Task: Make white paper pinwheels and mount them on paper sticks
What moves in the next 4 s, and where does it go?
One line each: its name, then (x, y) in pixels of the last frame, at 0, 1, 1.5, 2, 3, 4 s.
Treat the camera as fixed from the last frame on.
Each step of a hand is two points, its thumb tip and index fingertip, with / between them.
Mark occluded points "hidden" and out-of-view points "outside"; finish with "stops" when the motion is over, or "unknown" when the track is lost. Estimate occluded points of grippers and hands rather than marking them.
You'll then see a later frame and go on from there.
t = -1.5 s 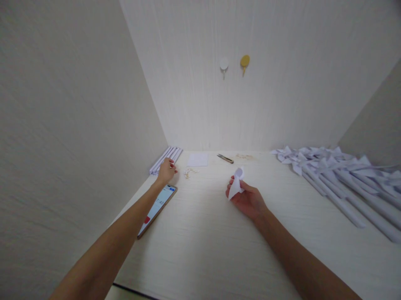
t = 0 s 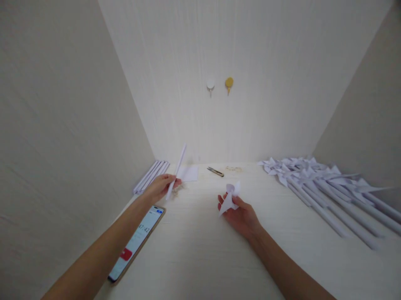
white paper pinwheel head: (230, 198) (227, 197) (221, 206) (220, 205) (214, 204) (198, 194)
rolled white paper stick: (177, 172) (190, 255) (187, 252) (186, 251) (184, 259) (198, 256)
left hand: (175, 178)/(177, 182) (210, 211)/(213, 214) (208, 211)/(212, 202) (210, 212)/(215, 203) (211, 215)/(216, 206) (204, 207)/(204, 205)
right hand: (230, 197)/(230, 194) (228, 197)/(228, 195) (222, 204)/(220, 202) (221, 206)/(219, 203) (218, 206)/(216, 206) (221, 205)/(225, 211)

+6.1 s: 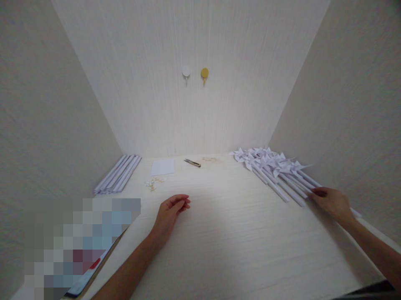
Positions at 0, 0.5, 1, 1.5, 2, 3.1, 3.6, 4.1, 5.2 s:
left hand: (187, 201)/(188, 197) (187, 201)/(189, 197) (187, 199)/(188, 196) (186, 197)/(181, 205) (188, 197)/(183, 205) (170, 166)/(161, 161) stops
right hand: (308, 192)/(310, 194) (312, 193)/(313, 193) (298, 185)/(301, 189) (202, 196)/(204, 200) (195, 200)/(195, 205) (194, 206)/(192, 206) stops

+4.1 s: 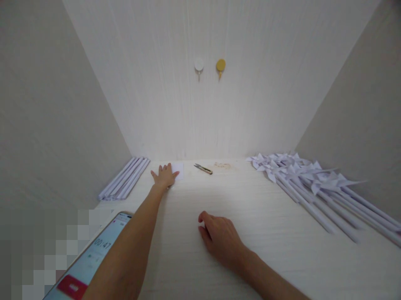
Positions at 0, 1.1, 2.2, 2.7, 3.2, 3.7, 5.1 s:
square white paper sheet: (174, 171) (174, 170) (178, 157) (204, 224) (212, 238) (211, 226) (210, 211)
left hand: (177, 171)/(170, 165) (175, 171)/(169, 166) (175, 156)/(170, 153) (210, 216)/(208, 214) (206, 218)/(213, 226) (199, 214)/(196, 213) (195, 212)/(197, 215)
right hand: (203, 227)/(199, 224) (201, 227)/(198, 224) (202, 226)/(197, 222) (216, 218)/(218, 187) (221, 218)/(227, 224) (226, 215)/(225, 204) (223, 215)/(224, 217)

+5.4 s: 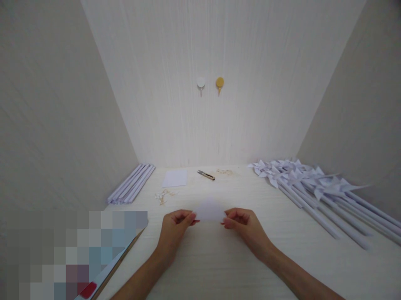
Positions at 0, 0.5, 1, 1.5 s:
square white paper sheet: (211, 212) (215, 233) (214, 240) (213, 243)
left hand: (198, 213)/(198, 217) (202, 214)/(201, 210) (202, 213)/(204, 216) (201, 215)/(204, 218)
right hand: (222, 220)/(226, 224) (216, 233)/(221, 238) (214, 242)/(222, 249) (214, 247)/(225, 254)

